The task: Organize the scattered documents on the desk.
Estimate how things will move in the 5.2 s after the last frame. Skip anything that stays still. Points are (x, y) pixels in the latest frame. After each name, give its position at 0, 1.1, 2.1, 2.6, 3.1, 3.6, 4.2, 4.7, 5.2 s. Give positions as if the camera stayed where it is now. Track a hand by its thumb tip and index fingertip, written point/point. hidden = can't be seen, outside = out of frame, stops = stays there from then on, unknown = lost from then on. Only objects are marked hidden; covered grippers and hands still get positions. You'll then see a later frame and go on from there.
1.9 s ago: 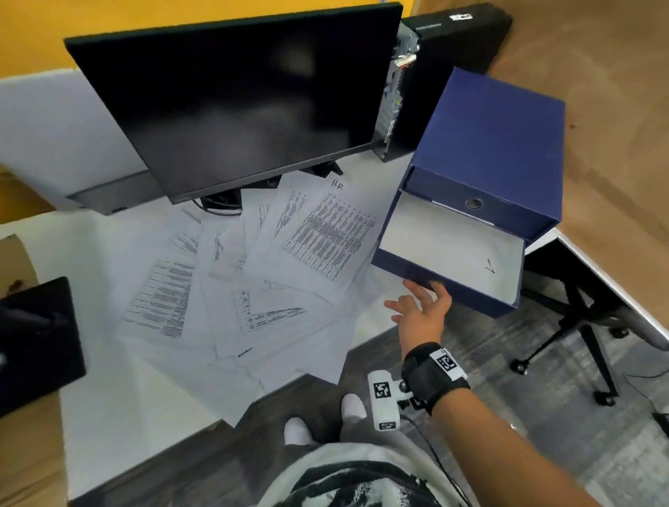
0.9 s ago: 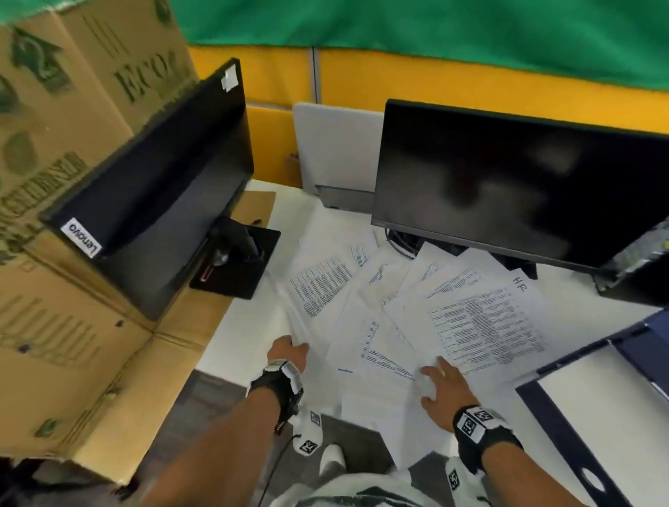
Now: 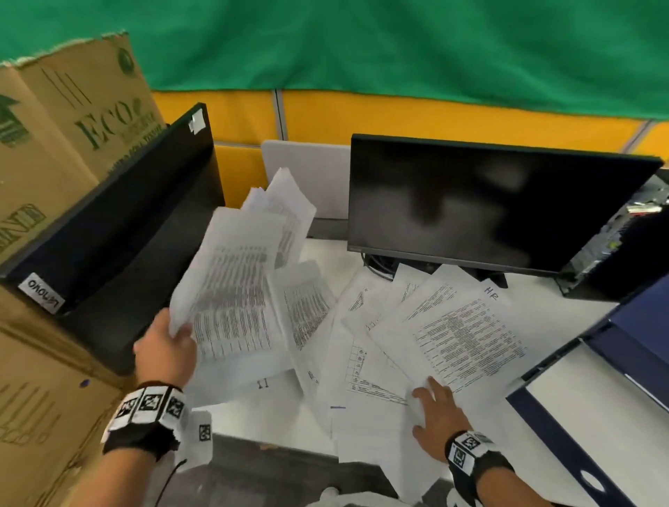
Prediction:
stack of printed papers: (235, 298) (351, 305) (359, 341) (404, 393) (405, 401) (406, 401) (405, 399) stops
printed sheets marked IT: (306, 308) (306, 308) (306, 308) (306, 308) (296, 309) (296, 304) (307, 303) (301, 299) (310, 236)
left hand: (183, 325)/(180, 319) (290, 331)/(289, 310) (303, 334)/(303, 315) (270, 380)/(268, 369) (301, 361)/(293, 362) (303, 348)/(296, 351) (306, 374)/(292, 356) (311, 363)/(306, 350) (282, 289)/(279, 262)
right hand: (415, 426)/(410, 390) (398, 314)/(397, 295) (388, 344)/(402, 335) (435, 405)/(437, 396) (437, 409)/(441, 402) (435, 408)/(439, 399) (436, 407)/(439, 397) (435, 408)/(438, 398) (431, 403)/(437, 392)

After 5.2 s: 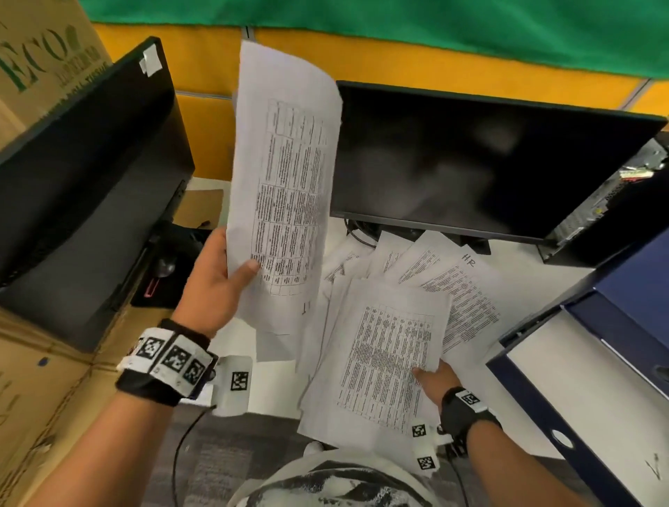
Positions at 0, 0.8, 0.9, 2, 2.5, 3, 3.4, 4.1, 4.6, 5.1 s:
stack of printed papers: (382, 366) (337, 336) (331, 335) (298, 347) (298, 345) (298, 345) (297, 341) (302, 399) (307, 354) (308, 354)
printed sheets marked IT: (284, 199) (329, 306) (327, 304) (292, 328) (293, 328) (293, 329) (292, 327) (297, 382) hidden hidden
printed sheets marked HR: (467, 303) (467, 303) (467, 303) (467, 303) (430, 299) (411, 288) (418, 287) (286, 234) (302, 344) (307, 346)
left hand: (257, 259)/(253, 229) (290, 344)/(285, 318) (284, 344)/(278, 318) (253, 361)/(233, 344) (252, 362)/(237, 350) (252, 360)/(238, 347) (253, 362)/(238, 348) (247, 360)/(242, 354) (259, 360)/(242, 350) (259, 361)/(239, 348)
right hand: (413, 368)/(418, 358) (380, 335)/(373, 326) (372, 336)/(366, 323) (433, 347)/(475, 362) (421, 338)/(460, 356) (423, 341)/(450, 339) (432, 330)/(438, 329) (373, 297)/(368, 275) (393, 341)/(408, 326) (391, 330)/(400, 335)

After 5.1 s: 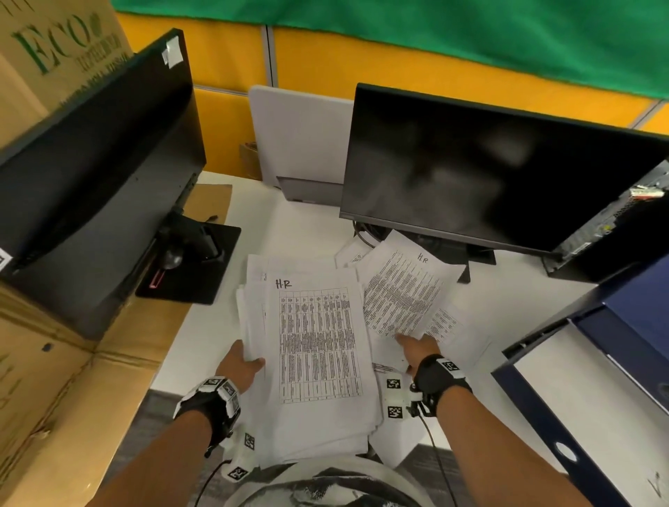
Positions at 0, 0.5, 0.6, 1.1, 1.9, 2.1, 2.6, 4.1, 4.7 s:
stack of printed papers: (311, 353) (312, 354) (313, 353) (313, 353) (306, 364) (311, 367) (314, 348) (365, 301) (369, 348)
printed sheets marked HR: (319, 345) (318, 345) (317, 344) (318, 344) (304, 353) (291, 383) hidden hidden hidden
printed sheets marked HR: (406, 291) (407, 301) (406, 300) (405, 295) (366, 238) (338, 313) (316, 330) hidden hidden
left hand: (262, 358)/(242, 344) (260, 360)/(247, 349) (261, 359)/(247, 350) (261, 360)/(245, 349) (258, 358)/(254, 353) (251, 327)/(246, 341) (265, 378)/(253, 352) (308, 308)/(298, 290) (298, 346)/(277, 337)
right hand: (395, 334)/(403, 340) (412, 351)/(436, 356) (417, 349)/(438, 354) (409, 339)/(417, 350) (406, 297)/(412, 289) (375, 338)/(385, 339) (393, 324)/(391, 323) (381, 342)/(385, 327) (395, 376)/(425, 370)

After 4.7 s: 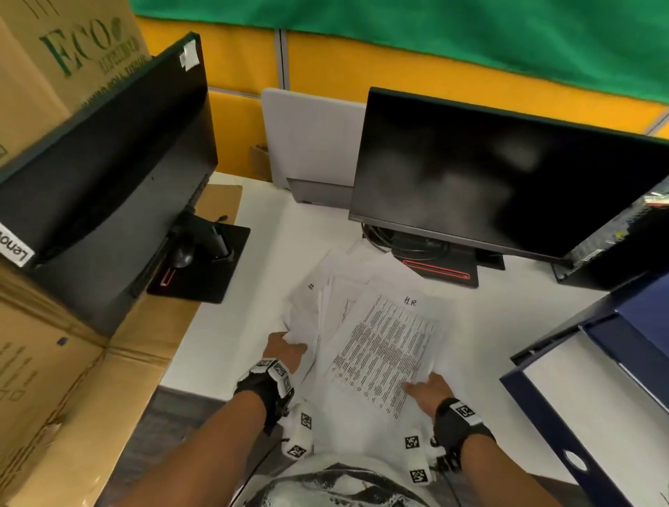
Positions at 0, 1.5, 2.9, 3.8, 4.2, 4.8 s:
stack of printed papers: (376, 350) (394, 342) (393, 346) (395, 351) (395, 358) (375, 365)
printed sheets with blue H.R. label: hidden (281, 324) (203, 103) (311, 298) (347, 282) (326, 295)
left hand: (306, 347)/(285, 337) (264, 347)/(255, 351) (110, 165)/(110, 185) (263, 266)/(273, 268) (309, 252)/(298, 247) (265, 298)/(261, 300)
right hand: (401, 379)/(431, 375) (418, 370)/(446, 369) (416, 370)/(442, 366) (432, 349)/(416, 365) (429, 366)/(428, 376) (438, 360)/(422, 369)

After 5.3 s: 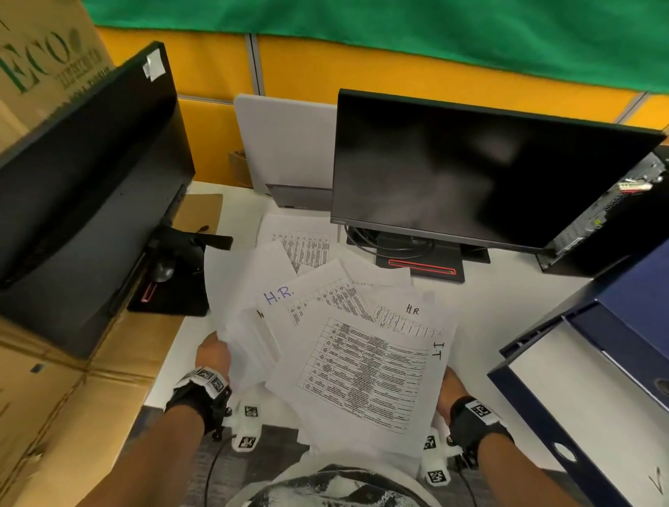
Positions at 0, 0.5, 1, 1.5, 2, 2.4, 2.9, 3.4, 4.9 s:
stack of printed papers: (355, 366) (354, 358) (340, 352) (344, 356) (341, 361) (365, 361) (352, 269) (358, 292) (346, 288)
left hand: (225, 347)/(220, 338) (283, 325)/(264, 328) (265, 313)/(252, 314) (289, 330)/(270, 325) (290, 330)/(283, 319) (321, 335)/(314, 344) (312, 271)/(309, 249) (318, 296)/(314, 259) (319, 311)/(312, 287)
right hand: (418, 367)/(420, 378) (416, 360)/(410, 367) (414, 355)/(424, 355) (405, 390)/(420, 363) (405, 356)/(423, 352) (401, 373)/(410, 348) (404, 305)/(409, 282) (412, 319)/(411, 299) (388, 317)/(394, 290)

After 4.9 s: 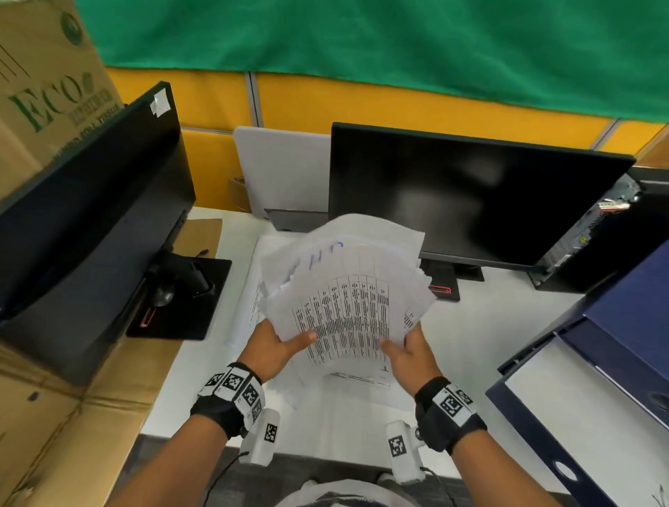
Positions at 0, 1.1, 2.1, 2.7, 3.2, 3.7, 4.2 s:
stack of printed papers: (343, 308) (246, 390) (246, 394) (251, 397) stops
loose printed sheets: hidden (339, 340) (324, 327) (293, 320) (322, 321) (314, 317) (310, 308)
left hand: (317, 332)/(310, 308) (214, 389)/(193, 401) stops
right hand: (385, 337)/(390, 309) (376, 363)/(382, 337) (345, 315)/(359, 312) (291, 334)/(298, 317) (343, 317)/(351, 310) (333, 318)/(340, 314) (319, 316)/(327, 319)

